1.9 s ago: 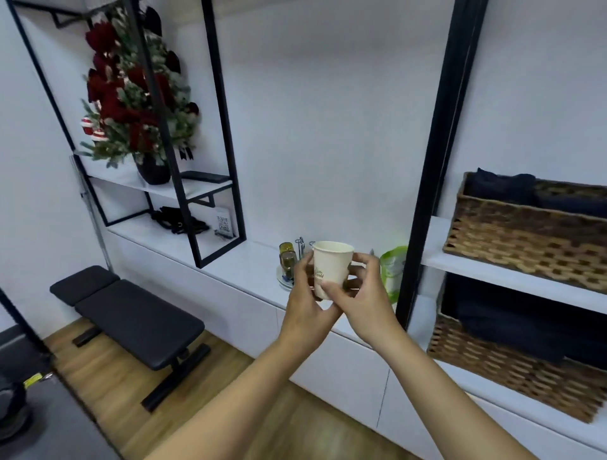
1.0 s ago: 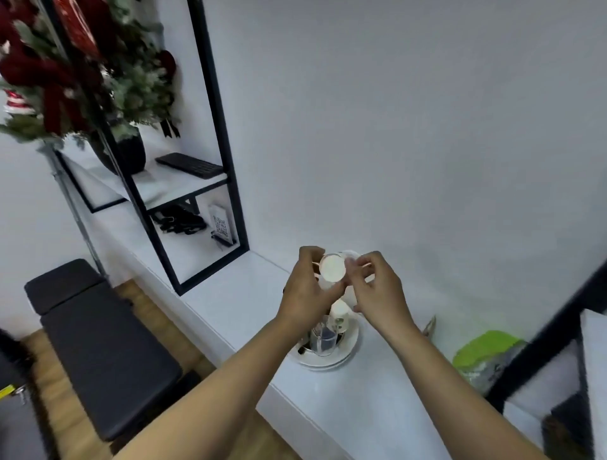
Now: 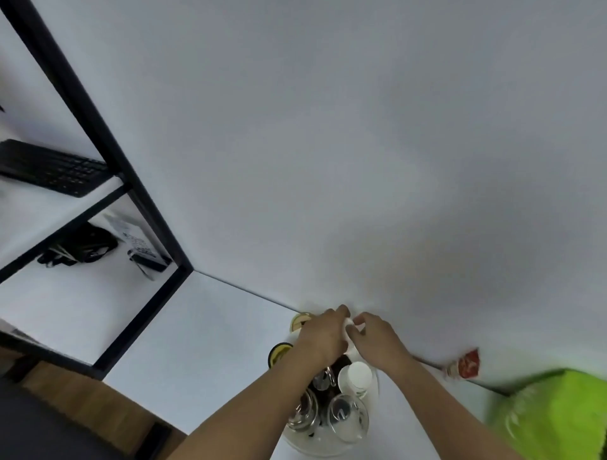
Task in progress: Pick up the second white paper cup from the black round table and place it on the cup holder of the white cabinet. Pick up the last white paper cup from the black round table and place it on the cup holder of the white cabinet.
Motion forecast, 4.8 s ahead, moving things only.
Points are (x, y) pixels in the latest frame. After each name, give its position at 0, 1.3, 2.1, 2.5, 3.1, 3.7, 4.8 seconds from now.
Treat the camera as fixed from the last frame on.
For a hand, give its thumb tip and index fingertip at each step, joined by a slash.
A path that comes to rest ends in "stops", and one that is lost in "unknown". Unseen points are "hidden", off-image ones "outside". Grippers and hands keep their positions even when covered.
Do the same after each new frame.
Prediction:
white paper cup: (352, 334) (341, 348) (341, 348) (341, 348) hidden hidden hidden
left hand: (342, 339)/(344, 316) (330, 224)/(328, 210) (210, 322)/(166, 266) unknown
right hand: (349, 325)/(352, 323) (338, 218)/(332, 222) (246, 292)/(230, 277) unknown

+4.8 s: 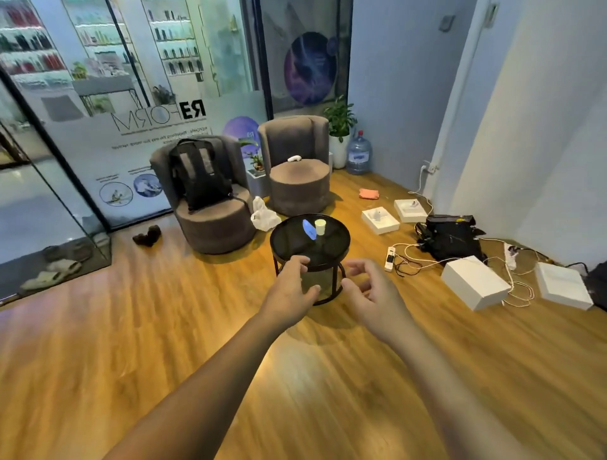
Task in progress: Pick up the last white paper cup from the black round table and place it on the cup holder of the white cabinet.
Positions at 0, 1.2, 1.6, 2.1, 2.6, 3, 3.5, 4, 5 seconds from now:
white paper cup: (321, 227) (321, 227) (321, 227) (320, 229) (330, 174) (366, 100) (431, 55) (490, 57) outside
left hand: (319, 286)/(309, 258) (321, 203)/(318, 192) (317, 218)/(314, 208) (319, 231)/(318, 227) (332, 171)/(331, 177) (363, 100)/(369, 103) (429, 72)/(429, 67) (488, 67)/(496, 63) outside
right hand: (344, 279)/(345, 262) (331, 193)/(332, 191) (321, 209)/(325, 205) (323, 230)/(323, 222) (324, 173)/(332, 175) (358, 102)/(368, 98) (419, 54)/(434, 49) (473, 54)/(501, 48) outside

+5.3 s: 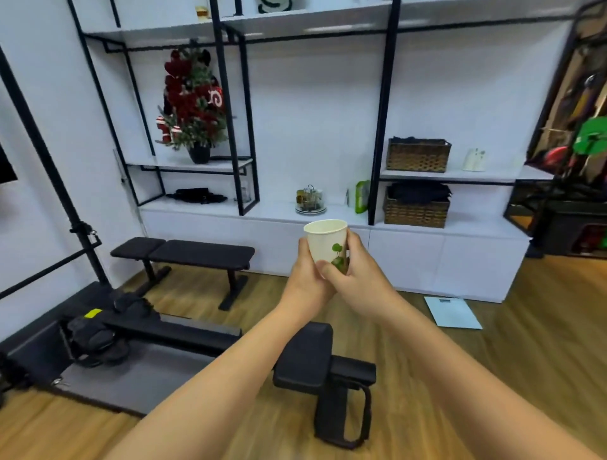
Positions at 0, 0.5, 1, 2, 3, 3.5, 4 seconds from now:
white paper cup: (326, 243) (375, 190) (390, 175) (347, 151) (304, 151) (305, 173) (306, 186)
left hand: (331, 271)/(319, 239) (389, 201)/(375, 191) (401, 182)/(386, 180) (351, 158)/(343, 152) (307, 152)/(302, 149) (307, 172)/(305, 170) (307, 185)/(307, 184)
right hand: (316, 260)/(332, 226) (371, 199)/(378, 181) (388, 181)/(389, 171) (347, 150)/(347, 150) (307, 149)/(307, 150) (306, 171)/(307, 173) (307, 185)/(308, 188)

